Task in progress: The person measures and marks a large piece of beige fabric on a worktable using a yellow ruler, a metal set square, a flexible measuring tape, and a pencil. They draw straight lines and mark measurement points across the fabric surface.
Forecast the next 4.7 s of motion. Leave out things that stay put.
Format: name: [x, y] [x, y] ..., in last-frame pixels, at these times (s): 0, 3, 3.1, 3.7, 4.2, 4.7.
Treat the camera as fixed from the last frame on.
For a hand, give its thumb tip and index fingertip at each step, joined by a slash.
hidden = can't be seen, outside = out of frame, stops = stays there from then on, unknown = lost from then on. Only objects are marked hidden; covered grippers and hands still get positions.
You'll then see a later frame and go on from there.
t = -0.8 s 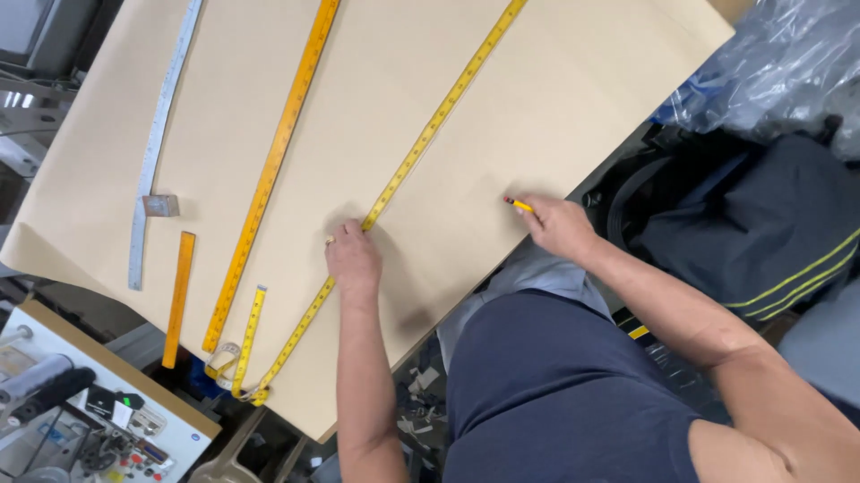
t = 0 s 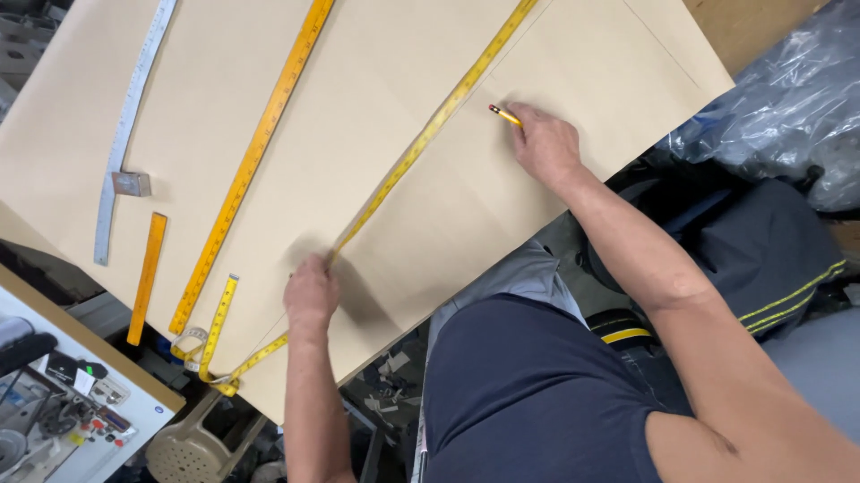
yellow pencil: [507, 115] hidden [488, 102] [388, 239] [381, 239] [393, 226]
yellow measuring tape: [376, 200] [352, 213] [372, 208] stops
left hand: [326, 274]/[323, 272] [241, 344]/[243, 346] stops
right hand: [514, 127]/[510, 108] [486, 58]/[492, 93] [478, 85]/[472, 110] [379, 241]/[364, 229] [376, 243]/[363, 231] [387, 227]/[373, 216]

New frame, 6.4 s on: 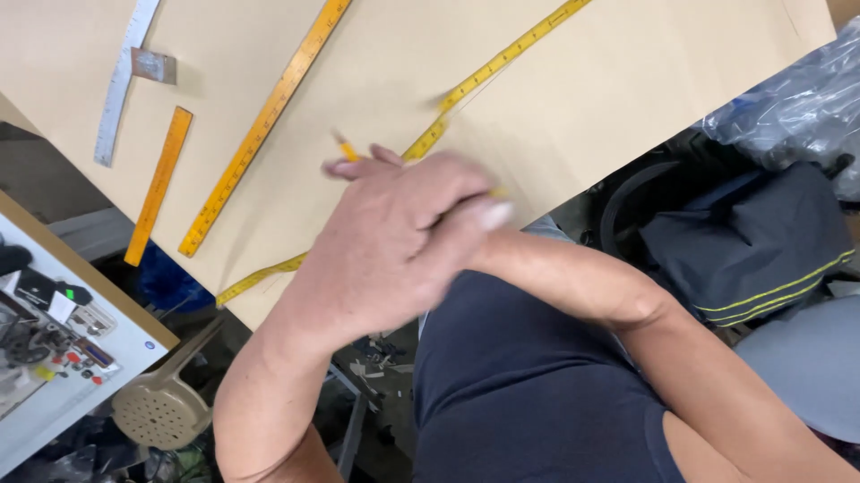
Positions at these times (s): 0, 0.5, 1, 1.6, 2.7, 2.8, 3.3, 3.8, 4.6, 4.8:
yellow pencil: [348, 150] hidden hidden [405, 86] [541, 153] [539, 155] [537, 156] [606, 105] outside outside
yellow measuring tape: [430, 137] [484, 119] [369, 108] [365, 63] [237, 52] [256, 68] [247, 27] stops
left hand: [500, 201]/[487, 216] [512, 163]/[523, 145] [231, 193]/[257, 186] [173, 7]/outside outside outside [376, 135]/[374, 126] [369, 131]/[367, 132] [610, 87]/[584, 59] [651, 74]/[636, 40]
right hand: [366, 188]/[334, 147] outside/[526, 23] outside [336, 75]/[328, 89] [522, 166]/[528, 135] [523, 168]/[525, 135] [521, 162]/[525, 129] [584, 114]/[594, 80] outside outside

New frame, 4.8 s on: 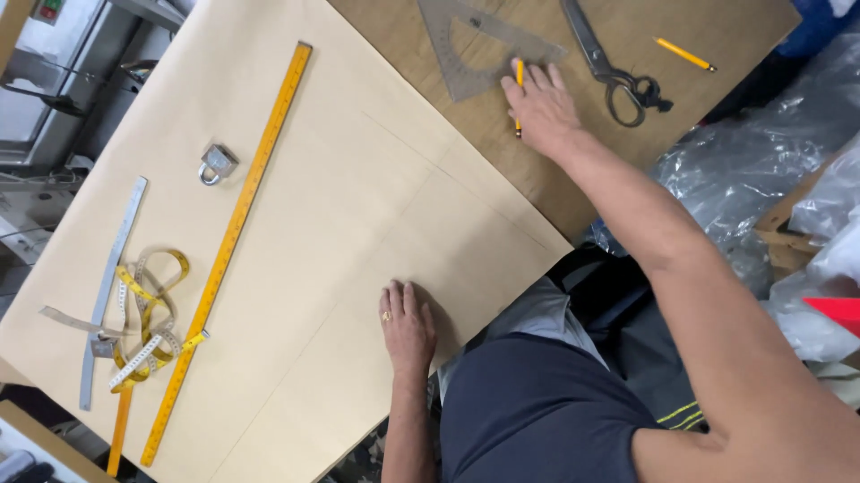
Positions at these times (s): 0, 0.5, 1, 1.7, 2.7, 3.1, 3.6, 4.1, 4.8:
yellow pencil: [519, 94] [569, 183] [610, 200] [510, 313] [522, 236] [516, 253] [491, 265] [446, 283] [428, 288]
translucent triangular set square: [480, 46] [545, 149] [579, 176] [442, 313] [377, 285] [387, 283] [401, 286] [382, 306] [373, 299]
left hand: [424, 306]/[407, 284] [425, 305]/[408, 281] [422, 302]/[408, 280] [411, 329]/[426, 307] [422, 296]/[377, 303] [403, 340]/[376, 313] [424, 313]/[399, 297] [398, 315]/[358, 318] [414, 290]/[366, 277]
right hand: [510, 111]/[505, 78] [565, 192]/[552, 167] [619, 210]/[598, 193] [488, 313]/[480, 307] [513, 249]/[507, 236] [509, 266]/[500, 252] [484, 278]/[467, 261] [442, 293]/[421, 281] [432, 303]/[404, 290]

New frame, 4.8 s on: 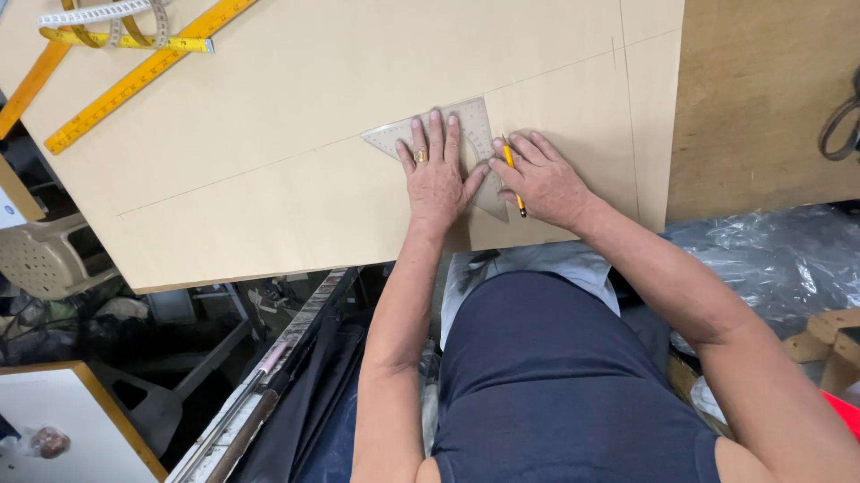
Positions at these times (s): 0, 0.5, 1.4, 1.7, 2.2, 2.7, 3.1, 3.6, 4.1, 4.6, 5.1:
yellow pencil: [513, 176] [514, 174] [514, 175] [515, 174] [523, 154] [505, 130] [511, 145] [584, 255] [555, 218] [530, 201] [533, 164]
translucent triangular set square: [450, 148] [451, 149] [450, 147] [450, 146] [449, 147] [451, 147] [450, 149] [454, 149] [372, 157] [420, 165] [444, 79]
left hand: [490, 167]/[454, 118] [491, 165]/[452, 117] [491, 164]/[453, 118] [490, 162]/[453, 117] [491, 163]/[454, 117] [491, 164]/[453, 117] [491, 163]/[453, 118] [492, 162]/[454, 117] [373, 170]/[339, 146] [432, 217]/[402, 167] [473, 119]/[445, 49]
right hand: [500, 194]/[492, 161] [498, 192]/[491, 157] [497, 190]/[491, 157] [497, 189]/[493, 157] [515, 150]/[498, 126] [497, 135]/[491, 110] [506, 147]/[495, 123] [575, 258]/[553, 241] [540, 227]/[539, 199] [520, 212]/[516, 183] [524, 177]/[516, 149]

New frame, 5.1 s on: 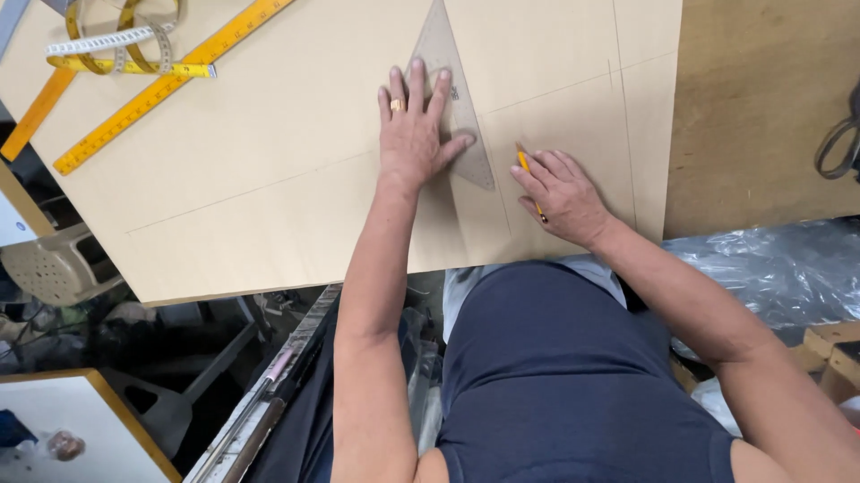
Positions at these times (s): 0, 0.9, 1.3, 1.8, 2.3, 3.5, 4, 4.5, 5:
yellow pencil: [531, 184] [523, 168] [547, 142] [543, 141] [540, 135] [465, 19] [491, 105] [493, 201] [323, 202]
translucent triangular set square: [443, 101] [444, 85] [444, 89] [445, 90] [444, 89] [436, 80] [441, 84] [409, 123] [284, 180]
left hand: [473, 139]/[444, 71] [471, 121]/[442, 49] [471, 122]/[443, 49] [472, 120]/[444, 47] [472, 121]/[443, 49] [468, 123]/[441, 49] [471, 122]/[442, 48] [439, 159]/[411, 96] [319, 216]/[285, 160]
right hand: [522, 195]/[515, 170] [514, 177]/[504, 150] [543, 146]/[532, 122] [536, 144]/[527, 121] [531, 140]/[524, 116] [461, 27]/outside [488, 102]/[466, 78] [486, 204]/[470, 190] [324, 207]/[307, 188]

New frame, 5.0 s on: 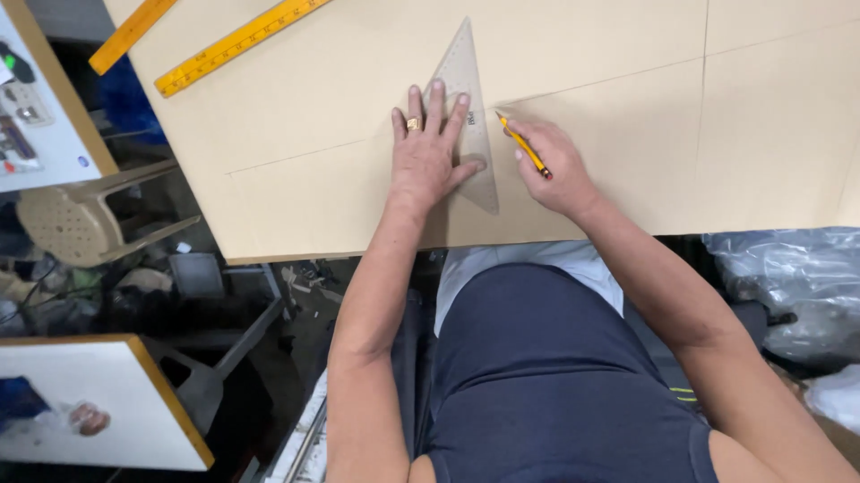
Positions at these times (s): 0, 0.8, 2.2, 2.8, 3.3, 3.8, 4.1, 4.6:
yellow pencil: [524, 145] [512, 140] [416, 204] [347, 154] [357, 168] [345, 154] [323, 131] [300, 197]
translucent triangular set square: [454, 121] [453, 120] [347, 181] [380, 180] [343, 182] [331, 172] [310, 148] [268, 163]
large beige sheet: [517, 87] [517, 87] [517, 87] [412, 105] [412, 123] [393, 106] [365, 95] [346, 105]
left hand: [482, 168]/[464, 96] [483, 165]/[464, 97] [334, 186]/[300, 164] [312, 198]/[297, 170] [274, 241]/[252, 219] [223, 229]/[235, 228] [181, 209]/[205, 207] [248, 239]/[230, 214]
right hand: [521, 151]/[509, 126] [507, 146]/[496, 120] [412, 225]/[395, 197] [341, 177]/[329, 145] [353, 190]/[337, 159] [338, 176]/[325, 143] [317, 152]/[308, 121] [300, 212]/[303, 199]

